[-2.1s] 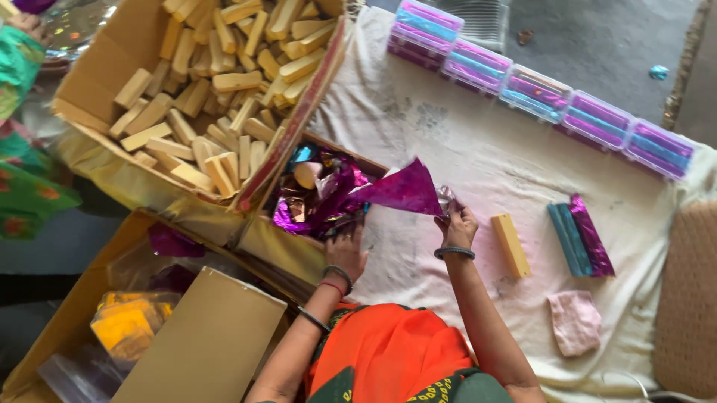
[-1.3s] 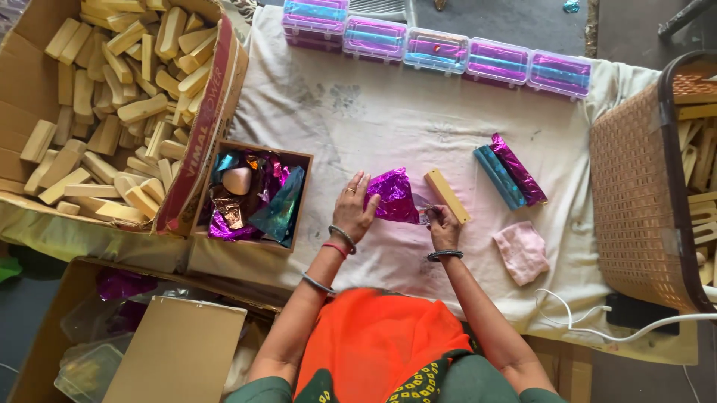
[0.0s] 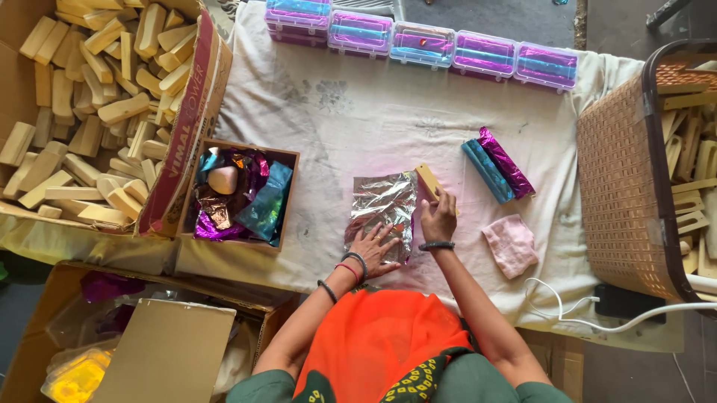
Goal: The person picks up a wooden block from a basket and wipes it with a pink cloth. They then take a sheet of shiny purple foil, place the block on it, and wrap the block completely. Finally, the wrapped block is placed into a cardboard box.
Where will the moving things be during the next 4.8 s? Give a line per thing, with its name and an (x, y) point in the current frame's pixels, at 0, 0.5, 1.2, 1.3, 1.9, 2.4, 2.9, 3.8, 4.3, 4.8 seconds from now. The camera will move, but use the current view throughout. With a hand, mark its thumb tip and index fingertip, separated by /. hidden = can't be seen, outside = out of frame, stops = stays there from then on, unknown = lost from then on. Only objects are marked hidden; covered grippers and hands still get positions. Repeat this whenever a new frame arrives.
pink cloth: (510, 246) (510, 246) (510, 246) (510, 246) (510, 246) (496, 246) (354, 229) (363, 214) (388, 209) (386, 209)
left hand: (400, 267)/(398, 239) (393, 271)/(396, 240) (399, 273)/(398, 248) (398, 272)/(398, 248) (404, 259)/(407, 243) (399, 254)/(399, 247) (393, 270)/(395, 250) (391, 289)/(397, 258) (394, 288)/(399, 258) (389, 207)/(384, 195)
right hand: (425, 202)/(436, 188) (370, 225)/(364, 209) (410, 204)/(411, 185) (426, 202)/(436, 178) (479, 215)/(490, 200) (498, 250)/(509, 243) (363, 237)/(359, 222) (371, 224)/(360, 206) (392, 212)/(385, 197) (388, 227)/(387, 203)

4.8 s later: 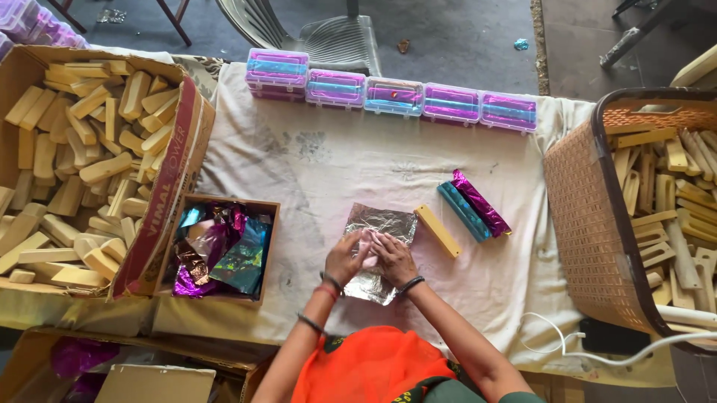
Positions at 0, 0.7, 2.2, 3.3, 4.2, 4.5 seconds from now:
pink cloth: (367, 249) (389, 263) (348, 232) (387, 251) (367, 220) (398, 237)
left hand: (370, 246)/(365, 235) (377, 254)/(375, 225) (380, 309)/(380, 270) (375, 248)/(371, 219) (368, 214)/(364, 198) (369, 220)/(370, 211)
right hand: (370, 266)/(369, 242) (387, 279)/(381, 256) (368, 224)/(354, 216) (394, 264)/(388, 242) (365, 242)/(362, 219) (361, 268)/(347, 250)

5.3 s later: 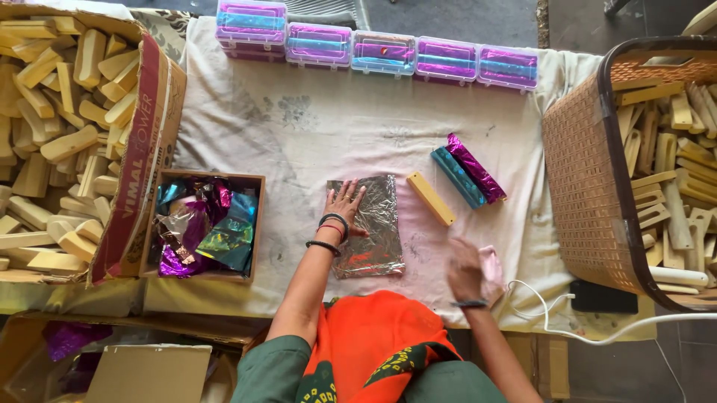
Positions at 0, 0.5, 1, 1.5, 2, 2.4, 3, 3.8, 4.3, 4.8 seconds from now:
wooden block: (430, 199) (430, 199) (426, 191) (423, 189) (415, 185) (358, 192) (361, 197) (366, 204) (363, 204) (370, 210)
left hand: (368, 238)/(364, 186) (367, 232)/(370, 199) (382, 246)/(380, 209) (382, 248)/(381, 210) (382, 249)/(382, 211) (379, 249)/(377, 213) (377, 250)/(377, 224) (378, 251)/(378, 224) (378, 252)/(377, 224) (365, 221)/(362, 200)
right hand: (451, 258)/(450, 241) (385, 228)/(389, 210) (425, 203)/(436, 182) (426, 204)/(432, 185) (418, 202)/(432, 180) (373, 204)/(371, 188) (374, 200)/(371, 188) (383, 185)/(388, 164) (383, 202)/(383, 200) (381, 215)/(378, 205)

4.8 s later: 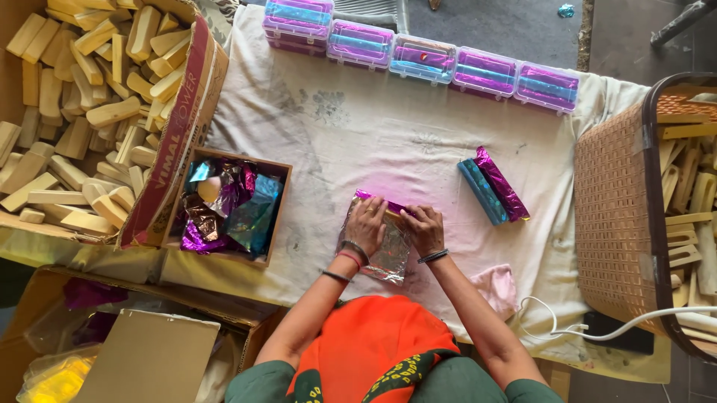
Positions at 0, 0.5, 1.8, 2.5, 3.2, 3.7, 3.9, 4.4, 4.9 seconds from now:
purple foil sheet with silver back: (380, 236) (385, 236) (377, 224) (383, 220) (387, 220) (385, 222) (386, 222) (388, 224) (400, 220)
left hand: (385, 225)/(385, 204) (373, 226)/(387, 201) (390, 258)/(389, 227) (392, 233)/(388, 230) (378, 198)/(378, 203) (374, 195)/(377, 208) (369, 190)/(373, 212) (384, 211)/(387, 189) (377, 207)/(383, 199)
right hand: (402, 221)/(400, 211) (442, 231)/(440, 228) (397, 223)/(403, 209) (405, 217)/(411, 209) (402, 224)/(408, 208) (404, 223)/(407, 207) (405, 222)/(408, 208) (399, 224)/(405, 208) (413, 213)/(418, 201)

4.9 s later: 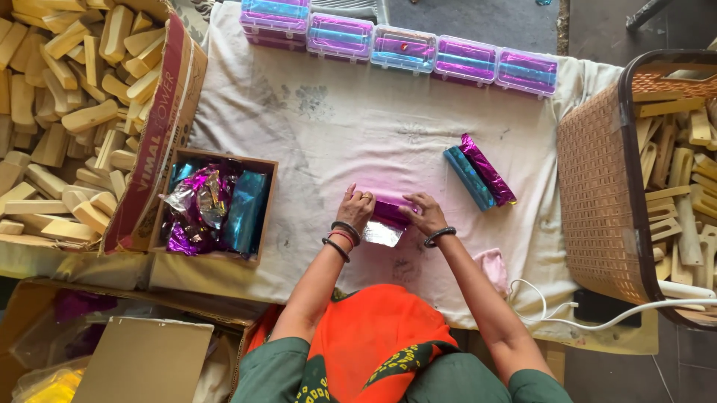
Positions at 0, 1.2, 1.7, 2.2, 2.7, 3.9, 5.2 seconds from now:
purple foil sheet with silver back: (388, 216) (373, 221) (375, 222) (373, 225) (374, 220) (382, 224) (391, 211)
left hand: (364, 204)/(369, 196) (409, 246)/(400, 231) (404, 276)/(405, 255) (397, 287)/(404, 265) (402, 286)/(410, 264) (369, 224)/(368, 213) (365, 252)/(358, 250)
right hand: (400, 208)/(404, 197) (396, 215)/(396, 205) (395, 217)/(396, 207) (392, 225)/(394, 209) (395, 227)/(398, 209) (397, 223)/(392, 212) (403, 232)/(408, 211)

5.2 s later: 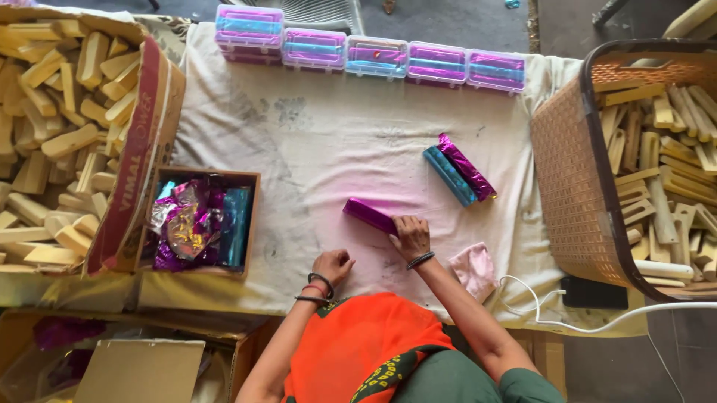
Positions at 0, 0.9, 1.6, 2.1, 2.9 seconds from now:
purple foil sheet with silver back: (373, 217) (419, 181) (415, 187) stops
crumpled purple and silver foil: (187, 217) (187, 217) (158, 341) (172, 228) (206, 216)
left hand: (354, 260)/(347, 258) (324, 255)/(319, 247) (157, 339)/(143, 329) (146, 229)/(136, 229) (241, 233)/(224, 216)
right hand: (390, 237)/(392, 216) (433, 201)/(437, 186) (434, 211)/(439, 187) (431, 216)/(438, 191) (207, 206)/(195, 198)

